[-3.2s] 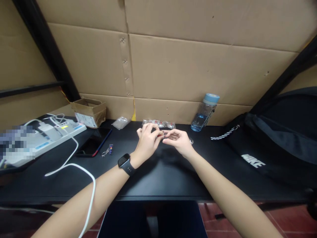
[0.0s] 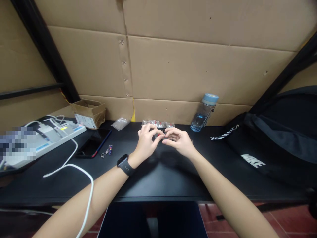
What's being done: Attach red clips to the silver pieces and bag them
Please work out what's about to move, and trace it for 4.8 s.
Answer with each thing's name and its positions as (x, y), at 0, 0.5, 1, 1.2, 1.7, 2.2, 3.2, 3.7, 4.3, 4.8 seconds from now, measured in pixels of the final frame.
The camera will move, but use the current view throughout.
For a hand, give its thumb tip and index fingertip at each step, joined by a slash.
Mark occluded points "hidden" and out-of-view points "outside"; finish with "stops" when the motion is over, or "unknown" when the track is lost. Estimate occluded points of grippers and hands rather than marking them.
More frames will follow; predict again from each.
round silver disc: (164, 135) (164, 134) (163, 135) (163, 135) (163, 140) (168, 149) stops
small red clip: hidden hidden (161, 135) (164, 135) (164, 141) (167, 147) (170, 147) stops
small red clip: hidden hidden hidden hidden hidden hidden hidden hidden (135, 143) (144, 134)
left hand: (162, 135)/(162, 135) (163, 135)/(164, 135) (161, 135)/(161, 135) (161, 134)/(161, 135) (160, 134)/(162, 133) (167, 149)/(166, 147) (138, 148)/(141, 146) (138, 149)/(138, 144) (134, 145)/(133, 143) (143, 135)/(144, 134)
right hand: (164, 142)/(166, 138) (164, 141)/(167, 133) (163, 142)/(166, 135) (163, 142)/(166, 137) (167, 140)/(168, 142) (169, 145)/(170, 147) (187, 146)/(183, 138) (189, 145)/(185, 138) (189, 144)/(185, 137) (188, 140)/(184, 133)

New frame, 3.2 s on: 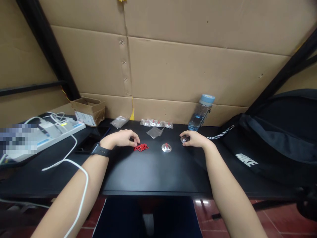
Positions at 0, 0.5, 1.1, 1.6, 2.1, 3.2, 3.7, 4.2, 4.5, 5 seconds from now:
round silver disc: (185, 139) (184, 140) (184, 140) (184, 138) (167, 132) (162, 134) (161, 134) (162, 136) (163, 141) (164, 144)
small red clip: hidden hidden (133, 141) (142, 132) (160, 134) (161, 135) (158, 134) (160, 137) (162, 141) (163, 145)
left hand: (136, 146)/(138, 144) (136, 147)/(136, 142) (132, 142)/(131, 141) (141, 133)/(141, 132) (159, 133)/(159, 135) (160, 135)/(160, 135) (159, 135)/(159, 135) (160, 138)/(160, 138) (161, 142)/(161, 138) (163, 146)/(162, 146)
right hand: (184, 145)/(180, 137) (186, 143)/(181, 137) (185, 143)/(181, 136) (185, 139)/(181, 133) (170, 136)/(169, 124) (162, 142)/(164, 128) (161, 139)/(162, 138) (163, 139)/(163, 141) (164, 142)/(164, 144) (164, 143)/(165, 145)

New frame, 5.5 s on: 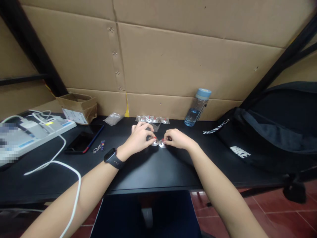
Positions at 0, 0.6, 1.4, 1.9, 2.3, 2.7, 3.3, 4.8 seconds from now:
round silver disc: (162, 144) (162, 144) (159, 130) (157, 127) (157, 129) (158, 131) (170, 132) (159, 138)
round silver disc: (155, 142) (153, 144) (149, 123) (156, 127) (155, 129) (157, 131) (169, 132) (158, 139)
small red clip: (163, 141) (163, 139) (160, 129) (159, 125) (160, 128) (162, 131) (173, 129) (161, 136)
small red clip: (155, 139) (153, 140) (148, 122) (151, 126) (153, 129) (156, 131) hidden hidden
left hand: (156, 140)/(155, 140) (155, 141)/(153, 140) (149, 121)/(149, 121) (155, 127)/(154, 126) (154, 129)/(153, 127) (154, 131)/(154, 127) (158, 144)/(161, 138) (155, 151)/(162, 144)
right hand: (166, 142)/(166, 143) (163, 142)/(164, 141) (162, 129)/(162, 129) (159, 127)/(160, 126) (159, 130)/(160, 129) (157, 136)/(157, 125) (168, 135)/(168, 132) (161, 139)/(159, 138)

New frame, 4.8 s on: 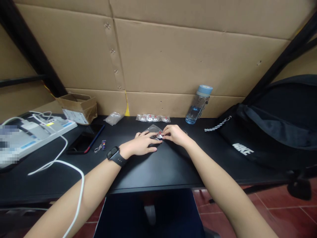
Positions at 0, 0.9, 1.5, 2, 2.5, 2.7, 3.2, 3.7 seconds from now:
small clear plastic bag: (155, 131) (153, 132) (158, 140) (155, 137) (155, 137) (155, 136) (158, 134) (157, 133)
left hand: (156, 149)/(162, 143) (154, 151)/(163, 145) (153, 153)/(159, 153) (148, 142)/(155, 133) (145, 138)/(154, 134) (147, 143)/(154, 137) (149, 137)/(155, 135) (153, 134)/(151, 138)

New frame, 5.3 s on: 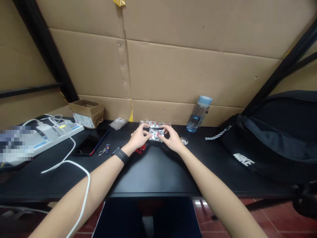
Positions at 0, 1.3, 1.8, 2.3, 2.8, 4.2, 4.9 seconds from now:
round silver disc: (157, 135) (165, 124) hidden hidden hidden hidden hidden
round silver disc: (155, 135) (164, 125) hidden hidden hidden hidden hidden
round silver disc: (184, 141) hidden hidden hidden (182, 139) (183, 140) (176, 135)
small clear plastic bag: (156, 135) (164, 124) (162, 125) (164, 125) (168, 126) stops
small clear plastic bag: hidden (116, 123) (116, 123) (116, 123) (119, 122) (156, 136) (156, 136)
left hand: (152, 135)/(149, 128) (145, 133)/(146, 129) (145, 137)/(146, 136) (141, 134)/(141, 131) (117, 124)/(118, 123) (142, 142)/(141, 143) (141, 142)/(141, 144)
right hand: (159, 136)/(160, 128) (162, 128)/(163, 122) (162, 127)/(160, 123) (165, 126)/(163, 123) (181, 133)/(180, 130) (186, 144)/(183, 136) (176, 140)/(175, 130)

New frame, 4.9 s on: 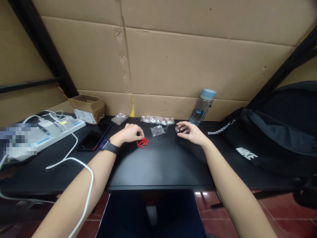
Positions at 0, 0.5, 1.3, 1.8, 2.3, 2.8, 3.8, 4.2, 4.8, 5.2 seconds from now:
round silver disc: (178, 130) (168, 131) (165, 133) (164, 133) (163, 132) (163, 133) (166, 139) (166, 142) (165, 144) (163, 150)
small red clip: (143, 138) (152, 129) (163, 134) (163, 135) (163, 134) (163, 134) (166, 139) (166, 141) (166, 142) (164, 147)
left hand: (143, 137)/(143, 139) (153, 129)/(153, 128) (164, 134)/(163, 133) (163, 134)/(162, 134) (163, 134)/(163, 135) (162, 134)/(161, 135) (163, 139)/(166, 134) (166, 142)/(166, 142) (165, 143)/(164, 143) (165, 148)/(163, 148)
right hand: (178, 135)/(177, 125) (169, 137)/(167, 126) (167, 140)/(165, 128) (166, 142)/(164, 128) (165, 142)/(164, 127) (165, 138)/(165, 135) (168, 139)/(169, 141) (167, 141)/(168, 142) (168, 140)/(167, 141) (177, 135)/(174, 133)

